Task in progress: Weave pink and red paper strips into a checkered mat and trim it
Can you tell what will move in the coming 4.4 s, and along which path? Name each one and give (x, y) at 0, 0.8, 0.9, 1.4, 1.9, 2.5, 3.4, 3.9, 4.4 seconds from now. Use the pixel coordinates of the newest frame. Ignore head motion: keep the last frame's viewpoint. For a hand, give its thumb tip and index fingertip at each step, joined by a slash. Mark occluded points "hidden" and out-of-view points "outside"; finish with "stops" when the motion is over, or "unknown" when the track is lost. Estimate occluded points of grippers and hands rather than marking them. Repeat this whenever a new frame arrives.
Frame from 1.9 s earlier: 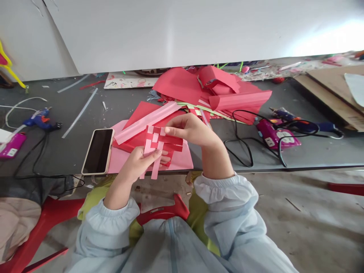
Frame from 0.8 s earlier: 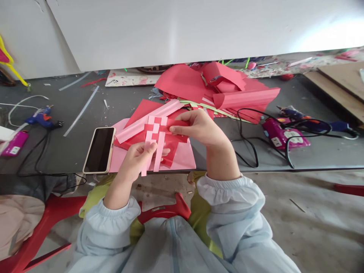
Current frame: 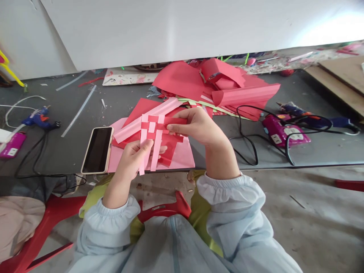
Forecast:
pink and red woven paper strips: (155, 132) (154, 132) (154, 132) (154, 131) (149, 127) (141, 126) stops
left hand: (155, 139)/(160, 146) (160, 141)/(160, 144) (161, 143)/(161, 145) (159, 142)/(159, 144) (156, 139)/(156, 140) (149, 134)/(151, 135) (151, 135)/(152, 134) (146, 136)/(157, 137) (149, 137)/(156, 135)
right hand: (165, 128)/(178, 134) (165, 125)/(175, 134) (165, 125)/(174, 134) (166, 124)/(173, 132) (163, 133)/(160, 128) (147, 128)/(154, 136) (148, 124)/(155, 137) (149, 125)/(162, 141) (150, 125)/(160, 139)

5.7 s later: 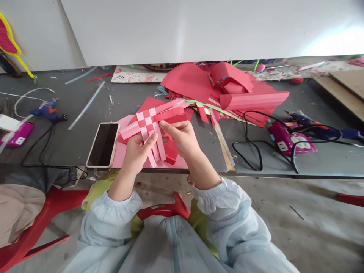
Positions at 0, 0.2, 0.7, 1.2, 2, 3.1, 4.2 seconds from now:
pink and red woven paper strips: (152, 125) (152, 124) (157, 147) (149, 135) (159, 136) (158, 133) (153, 128)
left hand: (157, 135)/(161, 136) (155, 133)/(157, 142) (144, 142)/(158, 130) (156, 140)/(156, 145) (163, 143)/(158, 149) (161, 141)/(161, 146) (163, 140)/(159, 142)
right hand: (160, 121)/(165, 139) (161, 121)/(163, 136) (165, 144)/(164, 142) (162, 143)/(162, 129) (177, 119)/(181, 124) (176, 119)/(180, 125) (161, 122)/(165, 134)

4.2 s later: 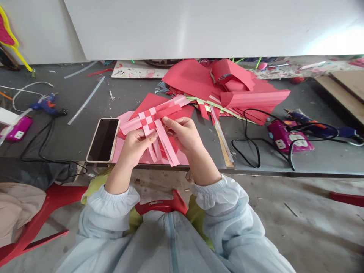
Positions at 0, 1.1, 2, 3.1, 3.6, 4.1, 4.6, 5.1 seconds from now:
pink and red woven paper strips: (153, 124) (163, 131) (157, 123) (154, 130) (156, 132) (159, 132) stops
left hand: (163, 136)/(159, 138) (162, 140)/(159, 138) (159, 129)/(154, 130) (158, 132)/(145, 137) (161, 136)/(152, 137) (163, 136)/(154, 139) (166, 137)/(156, 136) (155, 128)/(153, 133)
right hand: (162, 118)/(165, 130) (166, 124)/(173, 135) (167, 118)/(176, 136) (165, 123)/(173, 138) (163, 124)/(176, 137) (164, 121)/(176, 129) (161, 124)/(173, 134) (162, 125)/(172, 132)

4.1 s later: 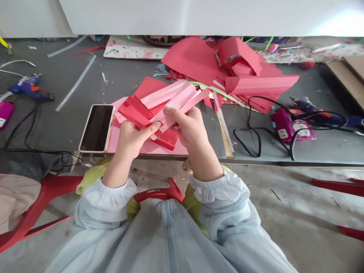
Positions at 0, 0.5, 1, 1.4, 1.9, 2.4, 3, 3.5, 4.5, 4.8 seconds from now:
left hand: (161, 124)/(151, 127) (164, 125)/(154, 124) (153, 114)/(150, 121) (156, 119)/(150, 122) (153, 116)/(149, 126) (153, 116)/(149, 128) (159, 119)/(155, 123) stops
right hand: (163, 107)/(176, 117) (160, 109)/(172, 121) (160, 111)/(171, 120) (158, 115)/(168, 123) (162, 115)/(170, 121) (163, 116)/(170, 120) (154, 118)/(162, 123) (150, 128)/(157, 127) (159, 116)/(163, 119) (160, 117)/(164, 119)

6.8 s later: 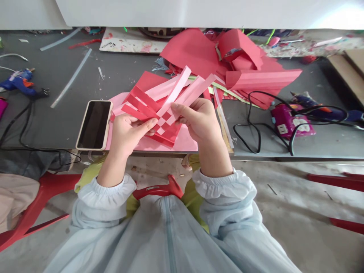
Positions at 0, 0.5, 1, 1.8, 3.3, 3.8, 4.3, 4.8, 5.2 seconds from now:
pink and red woven paper strips: (161, 116) (162, 116) (162, 116) (162, 115) (153, 110) (154, 109) (156, 110) stops
left hand: (162, 121)/(154, 120) (164, 122)/(156, 122) (159, 116)/(153, 123) (159, 118)/(154, 119) (154, 107)/(150, 117) (157, 109)/(151, 119) (157, 110)/(151, 121) (160, 112)/(153, 122) (160, 113)/(153, 122)
right hand: (169, 105)/(177, 114) (166, 105)/(170, 114) (168, 105)/(172, 113) (163, 110)/(170, 118) (162, 111)/(167, 111) (163, 110)/(166, 114) (162, 111)/(166, 117) (165, 108)/(167, 120) (164, 107)/(166, 120)

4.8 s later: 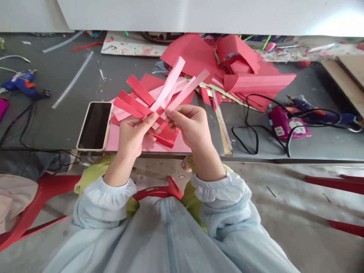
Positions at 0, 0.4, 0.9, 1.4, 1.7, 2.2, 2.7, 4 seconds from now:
right hand: (165, 110)/(167, 121) (164, 109)/(166, 121) (164, 111)/(168, 118) (174, 105)/(170, 113) (171, 109)/(163, 113) (168, 110)/(162, 118) (166, 110)/(167, 124) (165, 112)/(174, 124)

